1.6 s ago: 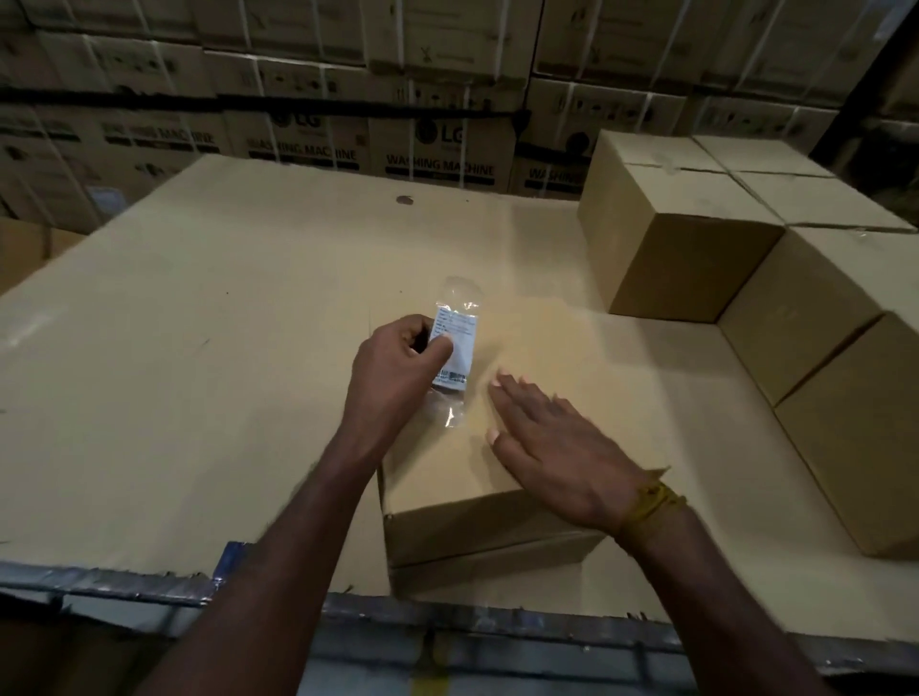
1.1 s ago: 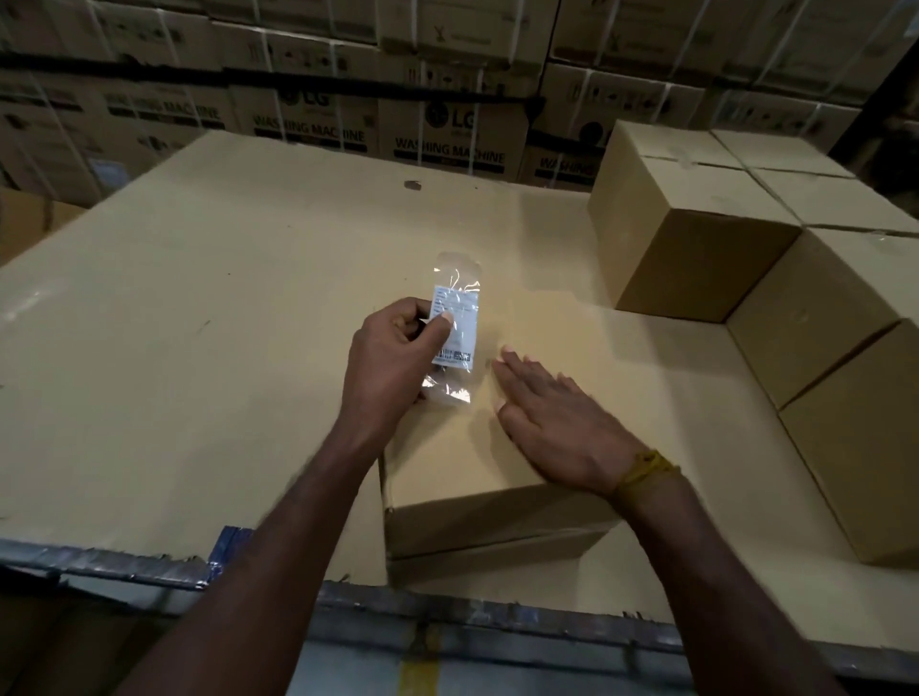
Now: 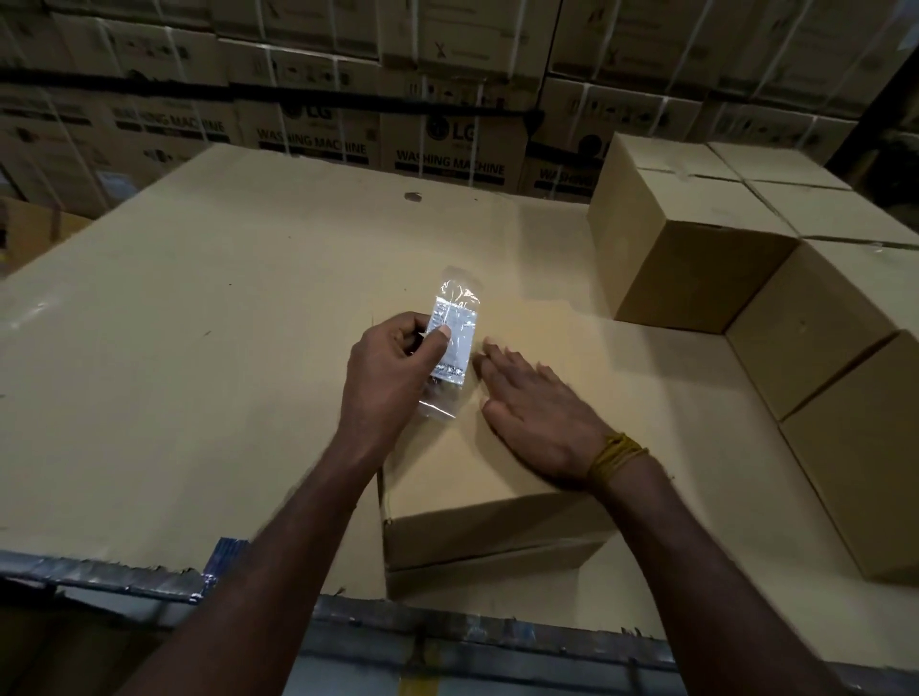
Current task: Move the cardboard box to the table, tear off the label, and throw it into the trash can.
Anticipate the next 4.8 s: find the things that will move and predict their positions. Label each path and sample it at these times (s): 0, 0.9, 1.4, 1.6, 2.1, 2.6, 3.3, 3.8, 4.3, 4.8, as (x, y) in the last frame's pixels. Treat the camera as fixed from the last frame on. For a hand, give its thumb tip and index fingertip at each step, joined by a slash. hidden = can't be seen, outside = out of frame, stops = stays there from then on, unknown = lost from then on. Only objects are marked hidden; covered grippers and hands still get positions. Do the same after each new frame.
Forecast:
left hand: (441, 328)/(451, 333) (444, 327)/(456, 333) (447, 328)/(458, 332) (445, 325)/(456, 332) (450, 328)/(457, 339) (452, 327)/(459, 340) (455, 329)/(459, 342) (453, 329)/(461, 341) (460, 330)/(461, 316) (454, 332)/(465, 320)
right hand: (483, 399)/(477, 348) (486, 390)/(479, 344) (483, 399)/(474, 348) (495, 421)/(478, 368) (498, 417)/(494, 366) (514, 409)/(510, 359) (498, 384)/(501, 338) (492, 396)/(491, 348) (496, 406)/(492, 355) (495, 395)/(494, 345)

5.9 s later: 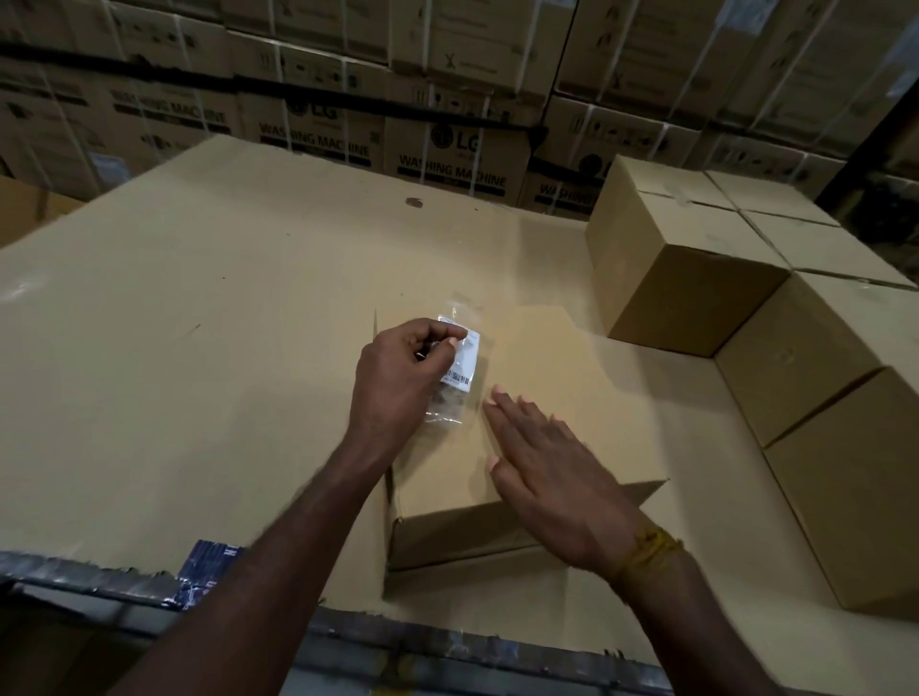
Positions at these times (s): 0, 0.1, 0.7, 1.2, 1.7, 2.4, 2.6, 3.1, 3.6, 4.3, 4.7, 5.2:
plain cardboard box: (510, 443) (510, 443) (510, 443) (510, 443) (510, 443) (510, 443) (506, 445) (501, 444) (606, 408) (748, 344) (770, 343) (756, 343)
white barcode label with clear tape: (458, 357) (458, 355) (461, 360) (461, 360) (464, 363) (463, 364) (465, 364) (482, 404) (606, 370) (753, 301) (769, 301) (837, 529)
left hand: (446, 340)/(462, 332) (446, 338)/(462, 330) (448, 340)/(463, 332) (450, 343)/(465, 336) (453, 343)/(469, 337) (450, 345)/(470, 336) (453, 344)/(471, 335) (471, 382)/(488, 373) (606, 352)/(620, 348) (763, 287)/(770, 286) (780, 293)/(783, 287) (843, 538)/(841, 539)
right hand: (491, 454)/(484, 393) (488, 442)/(481, 386) (485, 414)/(482, 364) (496, 403)/(492, 359) (502, 407)/(498, 361) (566, 357)/(572, 327) (497, 406)/(477, 366) (553, 406)/(563, 371) (652, 406)/(659, 376) (793, 336)/(789, 318) (812, 320)/(789, 321) (843, 551)/(859, 545)

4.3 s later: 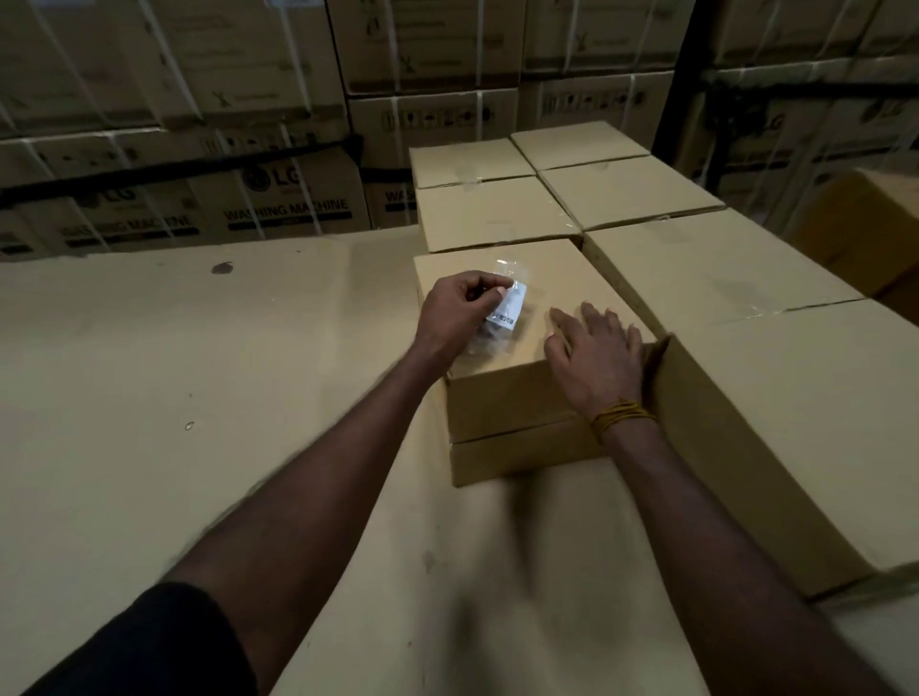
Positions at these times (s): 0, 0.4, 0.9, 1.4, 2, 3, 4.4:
plain cardboard box: (528, 352) (547, 346) (532, 351) (532, 351) hidden hidden hidden
white barcode label with clear tape: (505, 306) (523, 301) (607, 616) outside outside outside hidden
left hand: (498, 292)/(509, 287) (517, 294)/(524, 283) (599, 641)/(603, 638) outside outside outside outside
right hand: (555, 337)/(556, 311) (555, 318)/(551, 318) (613, 652)/(626, 640) outside outside outside outside

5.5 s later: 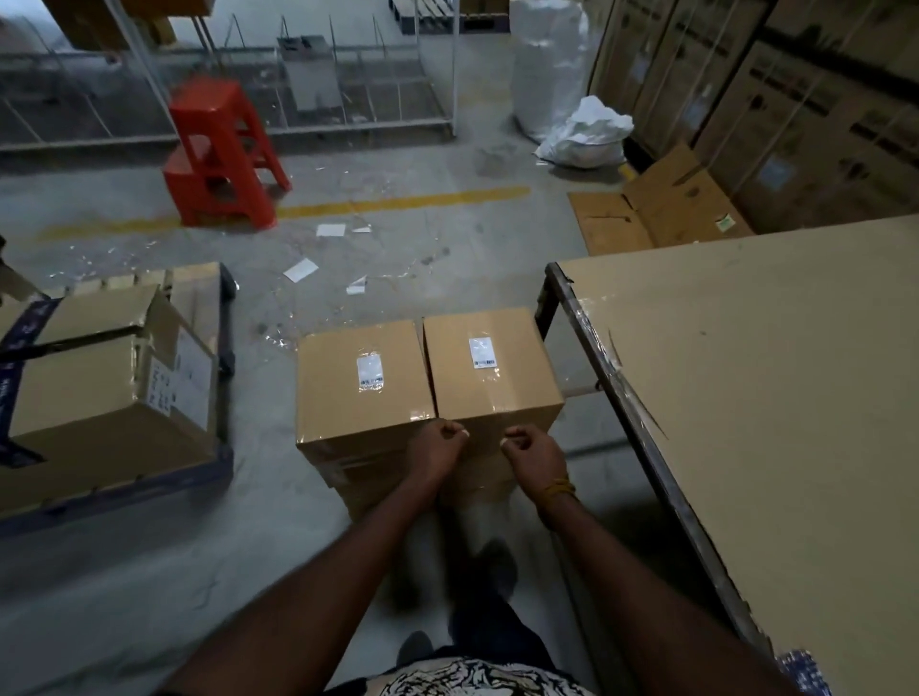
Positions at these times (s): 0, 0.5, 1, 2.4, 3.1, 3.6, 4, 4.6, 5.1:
cardboard box with barcode label: (488, 380) (488, 380) (481, 397) (810, 438) outside outside stops
left hand: (464, 433)/(462, 432) (469, 373)/(459, 364) (466, 355)/(451, 344) (808, 381)/(784, 338) outside outside outside outside outside
right hand: (503, 445)/(505, 436) (508, 370)/(511, 361) (516, 357)/(527, 344) outside outside outside outside outside outside

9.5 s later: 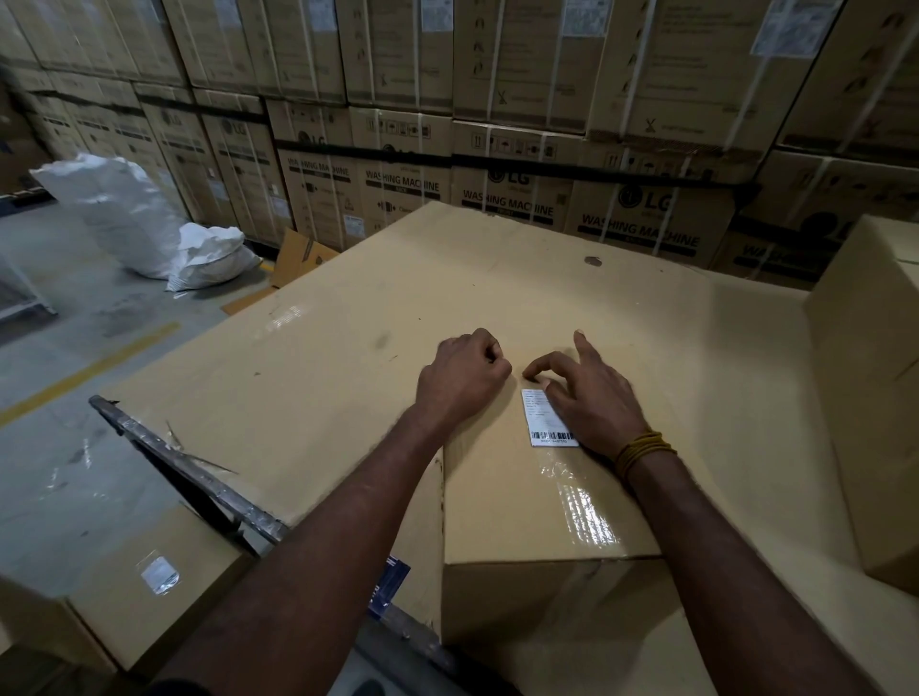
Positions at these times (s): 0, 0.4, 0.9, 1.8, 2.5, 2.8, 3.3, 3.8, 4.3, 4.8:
right hand: (549, 379)/(527, 370) (550, 380)/(535, 368) (549, 380)/(529, 368) (549, 381)/(543, 370) (548, 381)/(535, 372) (547, 379)/(534, 370) (549, 382)/(542, 373) (548, 384)/(548, 375) (548, 383)/(549, 370) (548, 382)/(536, 370)

